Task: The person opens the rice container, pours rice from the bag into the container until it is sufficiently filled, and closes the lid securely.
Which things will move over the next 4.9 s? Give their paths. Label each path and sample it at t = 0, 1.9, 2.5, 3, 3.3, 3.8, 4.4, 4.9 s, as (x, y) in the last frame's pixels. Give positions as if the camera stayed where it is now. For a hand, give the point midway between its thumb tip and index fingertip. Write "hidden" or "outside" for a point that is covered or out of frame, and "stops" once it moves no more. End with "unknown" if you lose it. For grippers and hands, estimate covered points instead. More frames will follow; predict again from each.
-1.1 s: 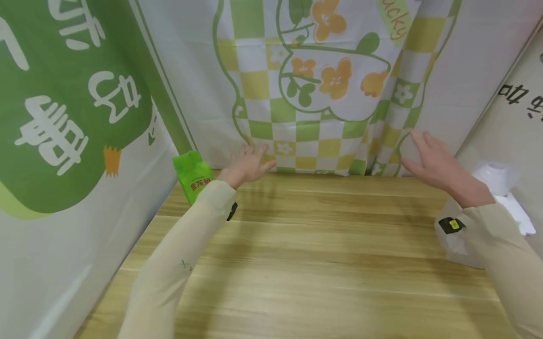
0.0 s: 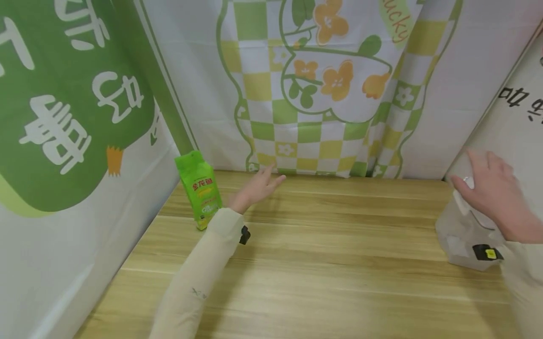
clear rice container with white lid: (478, 224) (477, 220) (462, 214) (449, 208) (433, 208) (412, 208) (391, 205) (364, 199)
left hand: (273, 168) (313, 187) (327, 187) (344, 184) (353, 185) (365, 193) (356, 194) (334, 192)
right hand: (449, 162) (486, 201) unknown

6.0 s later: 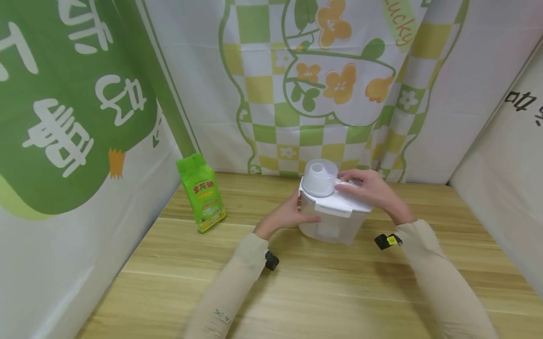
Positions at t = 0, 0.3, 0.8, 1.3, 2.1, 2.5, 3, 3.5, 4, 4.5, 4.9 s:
left hand: (306, 196) (302, 196) (299, 198) (298, 196) (297, 186) stops
right hand: (330, 186) (323, 185) (319, 184) (325, 184) (340, 191) (340, 201) (342, 206) (340, 204) stops

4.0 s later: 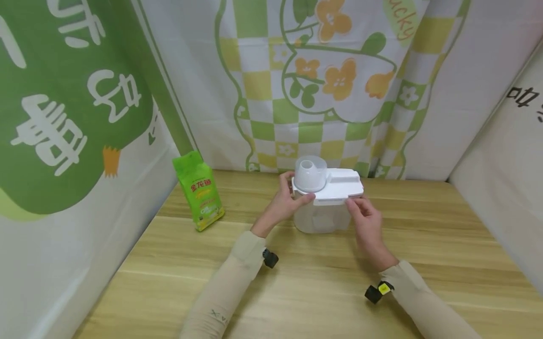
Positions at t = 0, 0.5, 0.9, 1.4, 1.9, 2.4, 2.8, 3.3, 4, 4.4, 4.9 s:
left hand: (297, 185) (298, 185) (298, 185) (298, 186) (298, 187) (298, 188) (298, 190) (300, 188) (290, 189) (290, 199) (301, 201)
right hand: (338, 200) (338, 200) (339, 201) (339, 201) (340, 201) (341, 201) (341, 202) (343, 203) (341, 204) (355, 192) (345, 171)

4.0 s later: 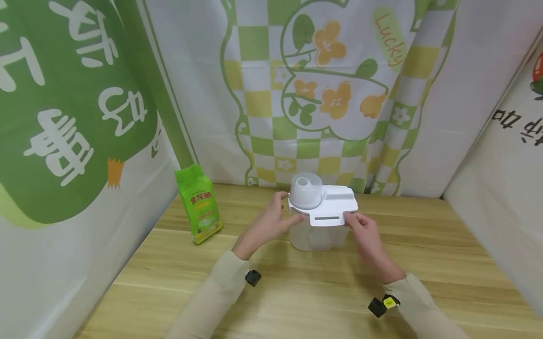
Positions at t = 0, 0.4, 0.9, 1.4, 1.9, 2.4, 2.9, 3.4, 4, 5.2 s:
left hand: (289, 202) (288, 211) (298, 213) (300, 210) (297, 196) (287, 182) (286, 183) (285, 186) stops
right hand: (337, 217) (351, 205) (342, 184) (337, 185) (333, 190) (323, 207) (323, 214) (330, 217) (325, 221) (325, 223)

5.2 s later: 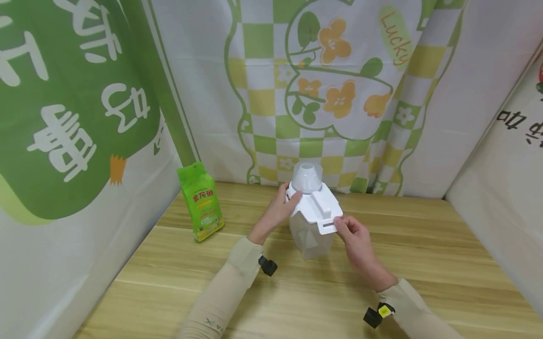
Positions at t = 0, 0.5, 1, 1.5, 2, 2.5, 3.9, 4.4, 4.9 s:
left hand: (288, 187) (288, 186) (292, 194) (302, 201) (302, 207) (297, 206) (295, 197) stops
right hand: (328, 222) (328, 222) (327, 223) (327, 218) (326, 216) (327, 210) (331, 214) stops

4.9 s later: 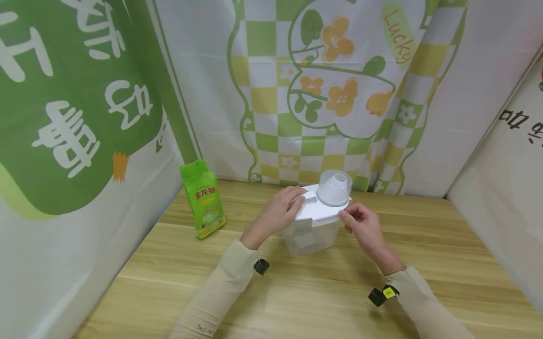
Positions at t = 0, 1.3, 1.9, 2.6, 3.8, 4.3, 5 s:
right hand: (333, 213) (333, 212) (334, 212) (346, 206) (335, 217) stops

